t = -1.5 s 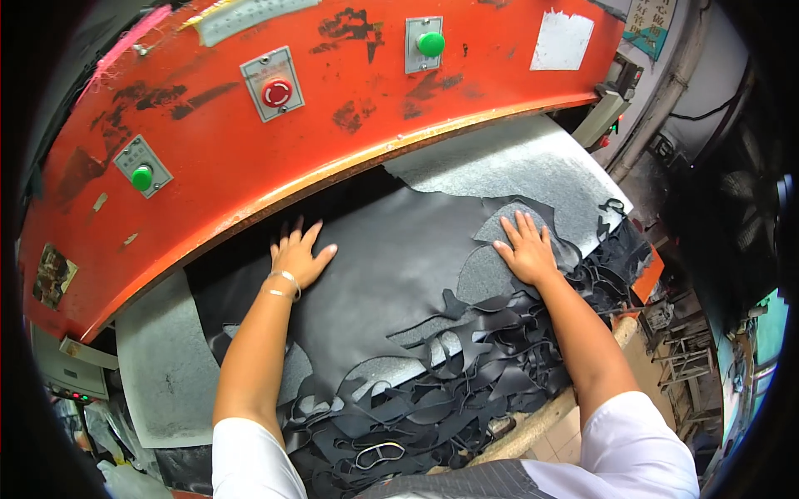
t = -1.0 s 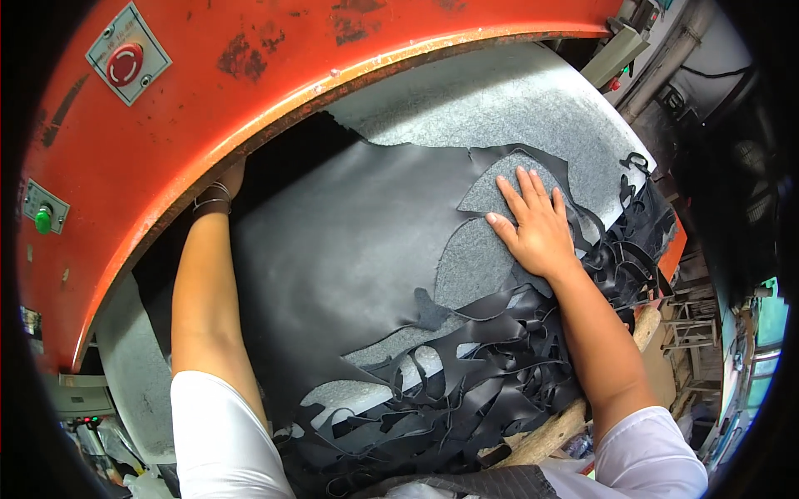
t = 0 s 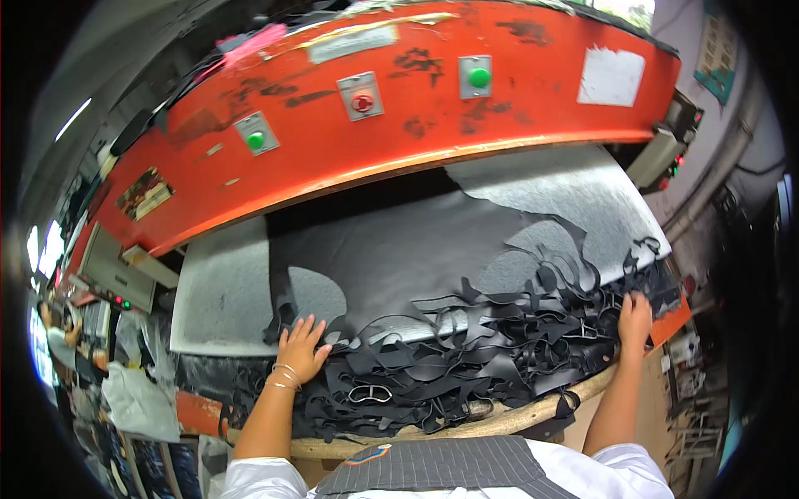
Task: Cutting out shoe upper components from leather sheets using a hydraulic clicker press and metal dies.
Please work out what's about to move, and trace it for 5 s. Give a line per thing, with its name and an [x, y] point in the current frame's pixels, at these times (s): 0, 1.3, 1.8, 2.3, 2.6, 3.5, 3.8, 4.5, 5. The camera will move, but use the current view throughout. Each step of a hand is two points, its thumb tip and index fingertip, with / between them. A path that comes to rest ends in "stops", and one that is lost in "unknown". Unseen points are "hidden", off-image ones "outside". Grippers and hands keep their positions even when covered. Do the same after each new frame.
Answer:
large crescent-shaped metal cutting die: [589, 327] [585, 262] [431, 369] hidden hidden hidden hidden hidden hidden
left hand: [331, 347]/[322, 320] [382, 360]/[370, 332] [352, 483]/[380, 472] outside unknown
right hand: [619, 297]/[626, 294] [624, 289]/[629, 278] [452, 367]/[465, 353] unknown

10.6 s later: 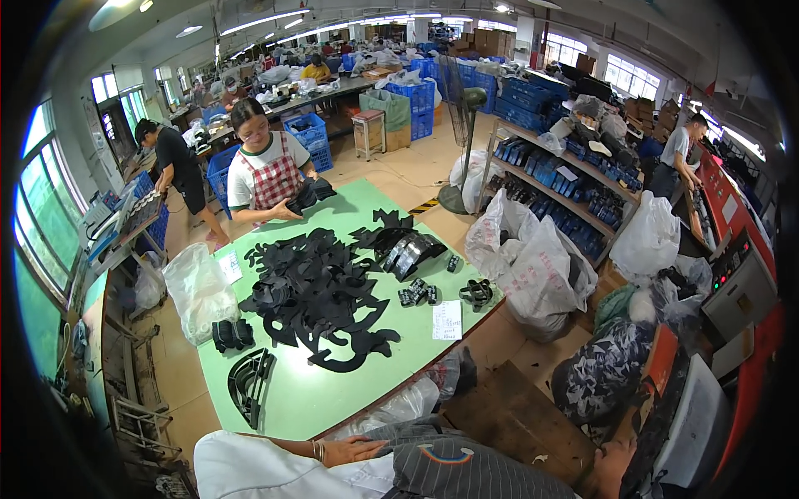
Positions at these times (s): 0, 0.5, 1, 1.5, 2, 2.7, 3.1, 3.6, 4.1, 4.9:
left hand: [361, 457]/[382, 452] [362, 453]/[383, 448] [367, 450]/[384, 440] [370, 428]/[387, 421] unknown
right hand: [597, 454]/[604, 450] [598, 456]/[604, 452] [604, 454]/[609, 450] [605, 455]/[607, 454] [607, 455]/[610, 454] [615, 439]/[618, 436] [616, 428]/[618, 425] [615, 432]/[617, 428] [613, 457]/[615, 455] [598, 450]/[600, 449]

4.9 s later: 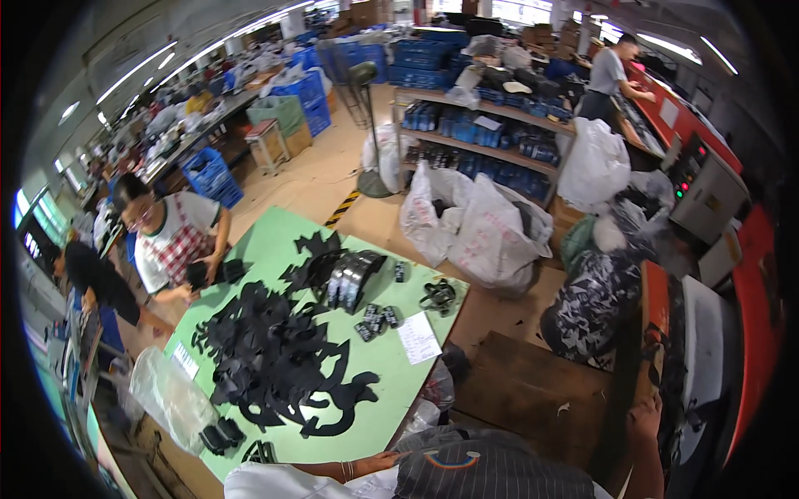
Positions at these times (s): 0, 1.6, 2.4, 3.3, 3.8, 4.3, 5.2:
large crescent-shaped metal cutting die: hidden [625, 485] [684, 448] [680, 450] [696, 455] [709, 445] [689, 455]
right hand: [631, 416]/[632, 416] [643, 493]/[646, 487] [680, 466]/[678, 466] [685, 465]/[685, 464] [679, 469]/[676, 475] outside [666, 476]/[674, 484]

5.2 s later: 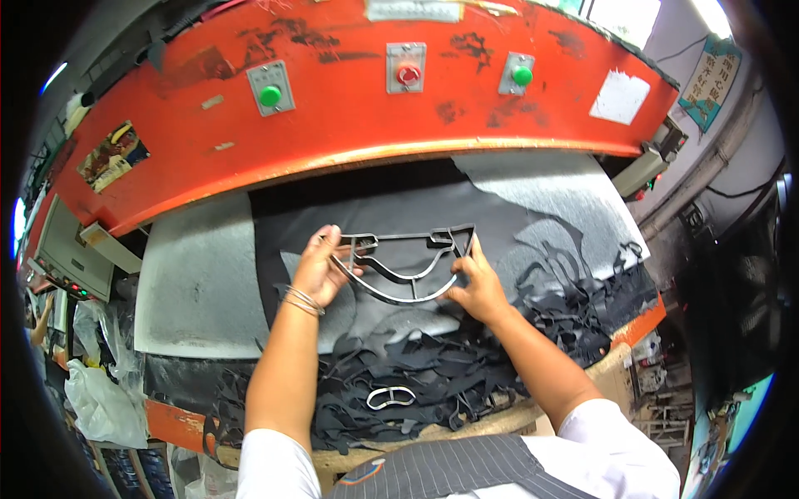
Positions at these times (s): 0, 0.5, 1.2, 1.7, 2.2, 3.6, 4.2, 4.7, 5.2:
large crescent-shaped metal cutting die: [399, 264] [407, 267] [398, 266] [404, 269] [403, 264] hidden hidden hidden [375, 233]
sliding press table with white cutting board and wooden rail: [399, 299] [399, 299] [399, 299] [399, 299] [399, 299] [399, 299] [406, 296] [392, 284] [406, 284]
left hand: [336, 231]/[336, 229] [350, 268]/[315, 252] [362, 308]/[335, 276] [364, 310]/[345, 282] [365, 308]/[353, 288] [352, 370]/[341, 384] [407, 441]/[395, 429] [409, 434]/[393, 431] [381, 301]/[365, 275]
right hand: [439, 298]/[453, 267] [434, 300]/[452, 275] [434, 293]/[444, 270] [439, 295]/[449, 273] [439, 292]/[450, 271] [533, 241]/[545, 216] [438, 432]/[427, 419] [434, 436]/[432, 419] [380, 273]/[364, 226]

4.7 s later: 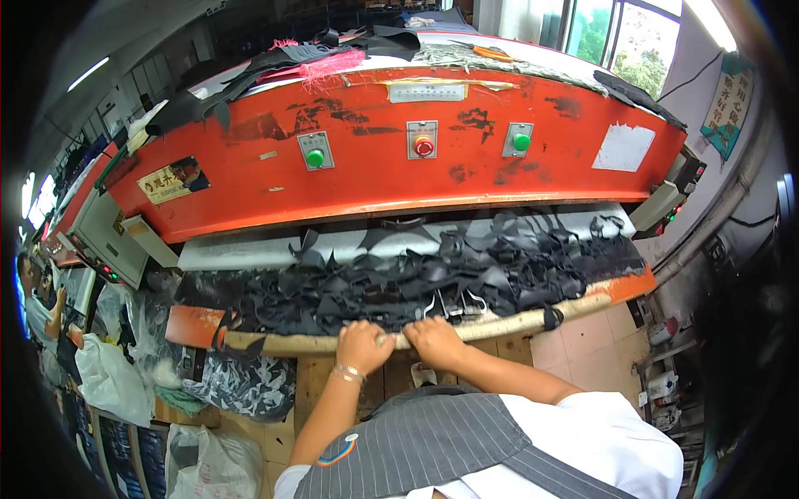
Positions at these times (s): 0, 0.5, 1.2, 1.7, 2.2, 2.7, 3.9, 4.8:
large crescent-shaped metal cutting die: hidden [395, 200] [437, 133] [503, 204] [471, 221] [438, 191] [438, 184] [438, 183]
cut black leather piece: hidden hidden hidden hidden [356, 208] [340, 193] hidden hidden
left hand: [393, 340]/[382, 339] [392, 246]/[384, 227] [403, 224]/[392, 210] [483, 210]/[503, 216] [354, 227]/[365, 234] [354, 207]/[350, 200] [390, 199]/[390, 193] [389, 200]/[391, 194]
right hand: [412, 350]/[413, 335] [394, 228]/[387, 194] [427, 177]/[431, 162] [520, 211]/[513, 189] [499, 183]/[497, 178] [460, 180]/[466, 184] [481, 206]/[479, 186] [480, 200]/[478, 184]

